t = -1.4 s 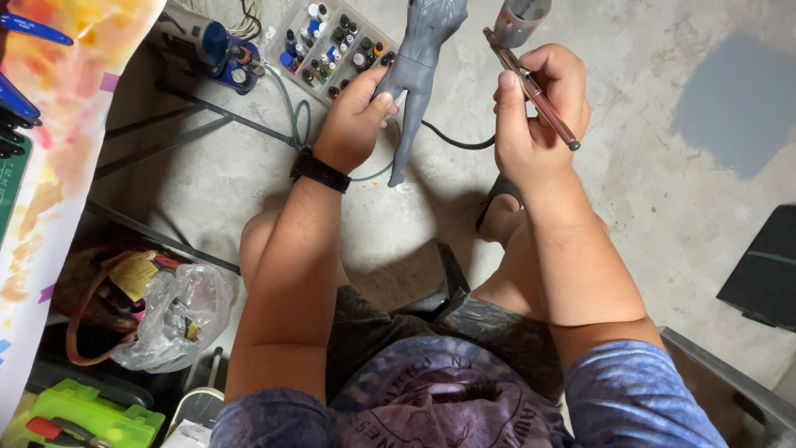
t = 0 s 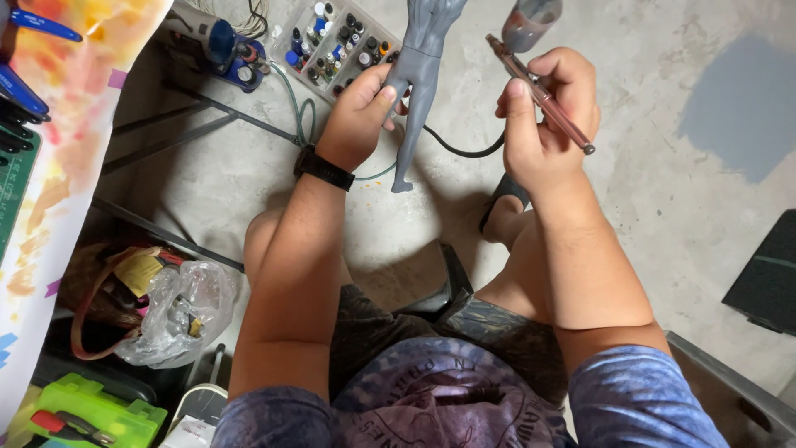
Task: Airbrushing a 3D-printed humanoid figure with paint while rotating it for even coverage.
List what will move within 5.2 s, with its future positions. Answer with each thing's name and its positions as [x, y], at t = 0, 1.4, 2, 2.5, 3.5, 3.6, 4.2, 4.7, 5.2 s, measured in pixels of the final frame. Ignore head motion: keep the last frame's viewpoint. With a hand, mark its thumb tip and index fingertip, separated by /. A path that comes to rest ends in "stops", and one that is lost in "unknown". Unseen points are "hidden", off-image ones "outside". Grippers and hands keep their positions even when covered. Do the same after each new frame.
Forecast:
red airbrush with paint cup: [535, 87] [516, 90] [495, 98] [507, 90] [507, 91] [505, 92] [509, 89] [520, 82] [482, 102]
left hand: [389, 92]/[407, 74] [392, 90]/[406, 75] [393, 90]/[409, 87] [396, 92]/[411, 91] [395, 91]/[412, 84] [395, 91]/[412, 82] [394, 91]/[412, 85] [401, 95]/[408, 87] [411, 102]/[399, 104]
right hand: [518, 82]/[536, 71] [500, 86]/[515, 77] [478, 94]/[492, 86] [494, 85]/[510, 75] [492, 86]/[506, 78] [490, 87]/[503, 79] [493, 84]/[507, 79] [503, 78]/[522, 54] [468, 99]/[477, 78]

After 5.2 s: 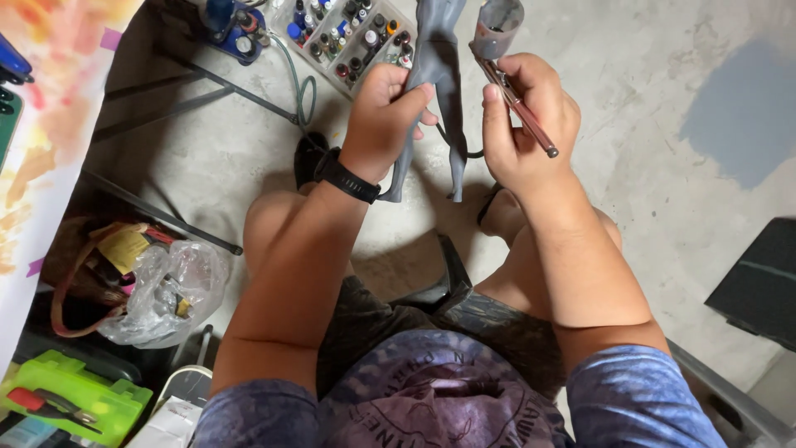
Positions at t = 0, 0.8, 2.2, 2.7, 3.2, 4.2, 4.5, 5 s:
red airbrush with paint cup: [510, 93] [522, 92] [542, 81] [536, 83] [532, 87] [514, 99] [516, 98] [508, 100]
right hand: [496, 90]/[506, 67] [507, 85]/[523, 77] [527, 71]/[546, 63] [522, 76]/[538, 67] [517, 78]/[533, 69] [498, 95]/[519, 85] [500, 93]/[520, 81] [492, 95]/[510, 85]

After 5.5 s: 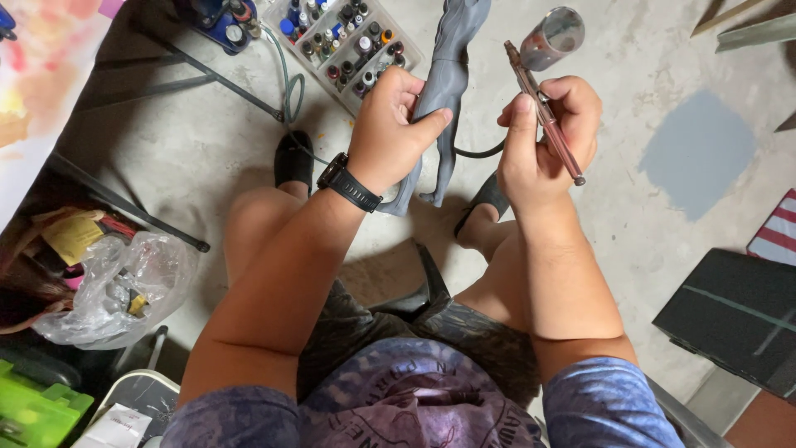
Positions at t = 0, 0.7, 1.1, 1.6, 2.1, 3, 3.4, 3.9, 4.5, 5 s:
gray humanoid figure: [449, 62] [453, 57] [459, 59] [461, 59] [462, 61] [441, 40] [413, 28] [412, 26] outside outside
red airbrush with paint cup: [541, 106] [529, 112] [541, 108] [545, 107] [535, 111] [598, 83] [592, 75] stops
left hand: [445, 112]/[428, 98] [442, 106]/[430, 92] [440, 103]/[435, 96] [439, 105]/[436, 99] [439, 105]/[436, 99] [420, 87]/[418, 81] [415, 80]/[399, 64] [416, 81]/[398, 62] [389, 49]/[375, 16] [388, 46]/[361, 10]
right hand: [526, 100]/[547, 94] [515, 106]/[529, 98] [527, 103]/[543, 96] [531, 99]/[547, 95] [521, 103]/[534, 98] [584, 76]/[606, 60] [577, 64]/[578, 48] [580, 64]/[577, 49] [585, 66]/[586, 44] [581, 64]/[581, 40]

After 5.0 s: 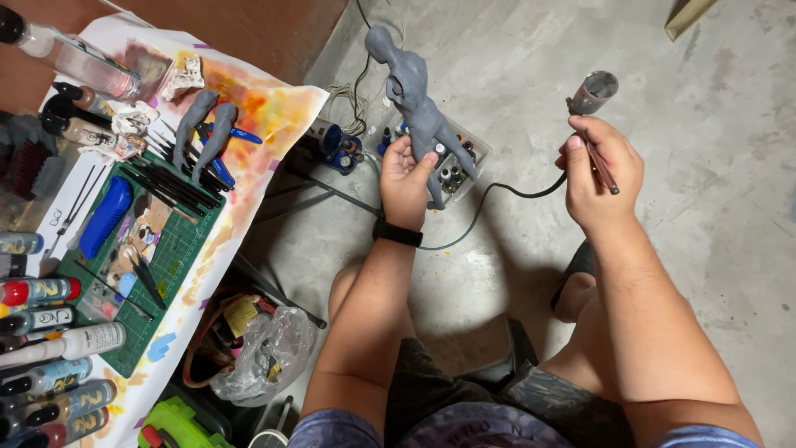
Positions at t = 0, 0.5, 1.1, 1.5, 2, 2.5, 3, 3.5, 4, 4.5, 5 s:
gray humanoid figure: [420, 113] [409, 114] [417, 112] [445, 117] [463, 122] [457, 123] [452, 123] [458, 125] [460, 123] [457, 122] [469, 130]
red airbrush with paint cup: [590, 139] [586, 141] [581, 146] [566, 173] [553, 185] [560, 173] [581, 159] [582, 156] [582, 155] [580, 153] [537, 154]
left hand: [437, 152]/[416, 134] [428, 151]/[402, 139] [434, 152]/[412, 138] [454, 161]/[435, 141] [469, 167]/[446, 145] [459, 163]/[451, 138] [451, 159]/[442, 133] [458, 161]/[449, 136] [460, 162]/[447, 139] [459, 162]/[442, 141] [473, 171]/[453, 148]
right hand: [578, 137]/[570, 122] [575, 138]/[568, 124] [570, 143]/[566, 125] [554, 169]/[565, 150] [538, 178]/[546, 164] [544, 161]/[536, 151] [566, 153]/[558, 138] [566, 150]/[553, 144] [564, 149]/[552, 146] [560, 147]/[552, 141] [501, 165]/[516, 141]

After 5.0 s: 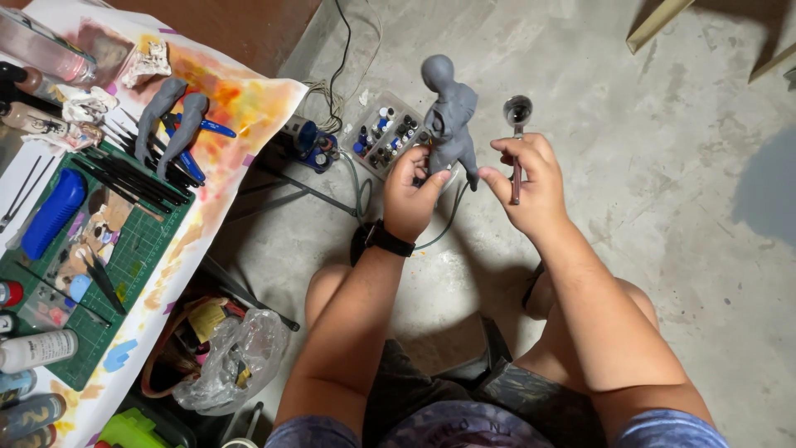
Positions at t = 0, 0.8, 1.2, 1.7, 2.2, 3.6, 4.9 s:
gray humanoid figure: [449, 131] [451, 155] [454, 155] [452, 155] [456, 151] [457, 150] [438, 136]
red airbrush with paint cup: [516, 156] [593, 203] [582, 198] [584, 192] [579, 181] [569, 174] [583, 171]
left hand: [452, 171]/[433, 148] [439, 171]/[433, 151] [440, 173]/[435, 153] [440, 173]/[435, 153] [443, 174]/[437, 154] [446, 176]/[436, 155] [424, 161]/[414, 155]
right hand: [481, 166]/[496, 143] [577, 192]/[592, 177] [567, 186]/[581, 181] [568, 182]/[583, 177] [566, 174]/[579, 167] [559, 166]/[570, 160] [573, 161]/[584, 155]

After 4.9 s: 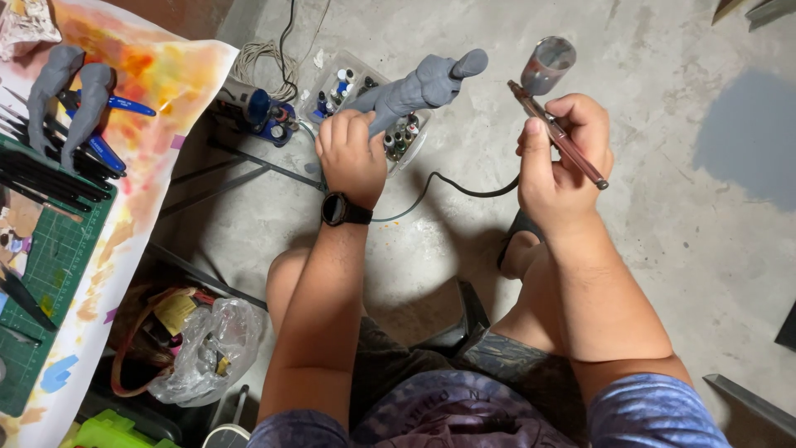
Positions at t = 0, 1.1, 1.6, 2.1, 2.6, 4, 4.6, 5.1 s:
red airbrush with paint cup: [552, 128] [552, 128] [549, 128] [542, 130] [540, 130] [528, 123] stops
left hand: [382, 126]/[372, 120] [366, 113]/[365, 121] [365, 112]/[367, 120] [365, 113]/[367, 120] [366, 113]/[368, 121] [384, 129]/[375, 111] [392, 131]/[378, 112] [390, 131]/[378, 113]
right hand: [541, 118]/[553, 110] [538, 118]/[552, 109] [534, 118]/[548, 109] [528, 122]/[541, 113] [527, 121]/[538, 113] [517, 118]/[532, 109] stops

